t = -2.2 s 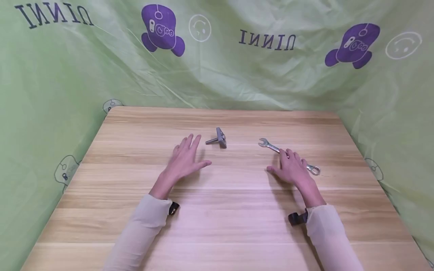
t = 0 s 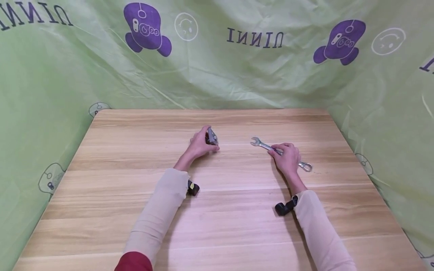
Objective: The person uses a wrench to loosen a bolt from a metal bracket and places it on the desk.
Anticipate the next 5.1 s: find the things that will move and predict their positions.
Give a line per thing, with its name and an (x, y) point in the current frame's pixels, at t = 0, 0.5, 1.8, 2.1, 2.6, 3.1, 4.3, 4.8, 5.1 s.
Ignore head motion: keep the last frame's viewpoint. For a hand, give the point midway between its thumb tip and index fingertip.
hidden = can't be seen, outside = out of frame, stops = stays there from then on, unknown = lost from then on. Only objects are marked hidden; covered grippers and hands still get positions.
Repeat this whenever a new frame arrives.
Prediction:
silver combination wrench: (281, 153) (280, 153) (271, 149) (259, 146) (250, 145) (250, 146) (255, 156) (263, 147) (260, 145)
square gray metal bracket: (212, 137) (213, 137) (211, 138) (210, 138) (209, 137) (213, 138) (222, 170) (217, 156) (213, 140)
silver hex bolt: (215, 137) (216, 137) (212, 136) (212, 136) (210, 135) (215, 137) (223, 169) (217, 154) (214, 138)
left hand: (214, 136) (215, 137) (212, 138) (211, 138) (211, 138) (215, 139) (225, 175) (220, 160) (217, 142)
right hand: (272, 148) (271, 149) (262, 145) (248, 144) (239, 143) (238, 144) (245, 163) (253, 149) (248, 144)

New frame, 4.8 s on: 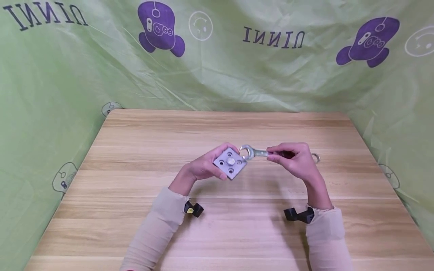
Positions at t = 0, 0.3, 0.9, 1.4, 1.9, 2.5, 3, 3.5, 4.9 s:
silver combination wrench: (279, 155) (276, 152) (264, 156) (266, 157) (276, 160) (278, 167) (282, 153) (267, 157) (274, 170)
square gray metal bracket: (230, 163) (226, 145) (223, 143) (228, 147) (237, 164) (236, 184) (228, 146) (226, 144) (238, 187)
silver hex bolt: (231, 161) (227, 143) (224, 141) (229, 144) (239, 161) (237, 182) (229, 144) (227, 141) (239, 186)
left hand: (233, 167) (230, 147) (227, 143) (232, 147) (240, 167) (238, 188) (232, 148) (229, 144) (239, 192)
right hand: (268, 156) (263, 150) (251, 151) (252, 153) (263, 162) (266, 174) (268, 150) (253, 153) (261, 180)

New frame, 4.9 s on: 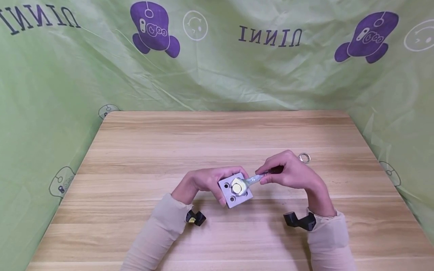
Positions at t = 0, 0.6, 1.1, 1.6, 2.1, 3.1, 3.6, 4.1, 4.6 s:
silver combination wrench: (272, 172) (284, 160) (298, 154) (305, 158) (305, 158) (307, 159) stops
square gray metal bracket: (235, 190) (229, 174) (225, 156) (223, 153) (224, 154) (223, 154) (220, 150) (222, 149) (224, 150)
silver hex bolt: (237, 188) (230, 173) (227, 154) (224, 152) (225, 152) (224, 152) (222, 148) (224, 148) (226, 148)
left hand: (236, 195) (231, 180) (228, 159) (226, 157) (227, 158) (226, 157) (224, 152) stops
right hand: (259, 181) (271, 163) (285, 151) (293, 152) (294, 152) (296, 153) (296, 153) (285, 144) (257, 143)

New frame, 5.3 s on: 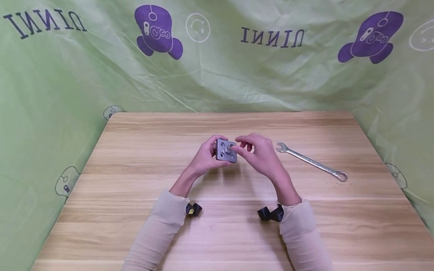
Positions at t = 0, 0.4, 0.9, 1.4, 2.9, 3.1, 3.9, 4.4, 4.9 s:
right hand: (234, 145) (231, 149) (230, 151) (228, 152) (228, 152) (228, 153) (227, 152) (230, 155) (228, 152)

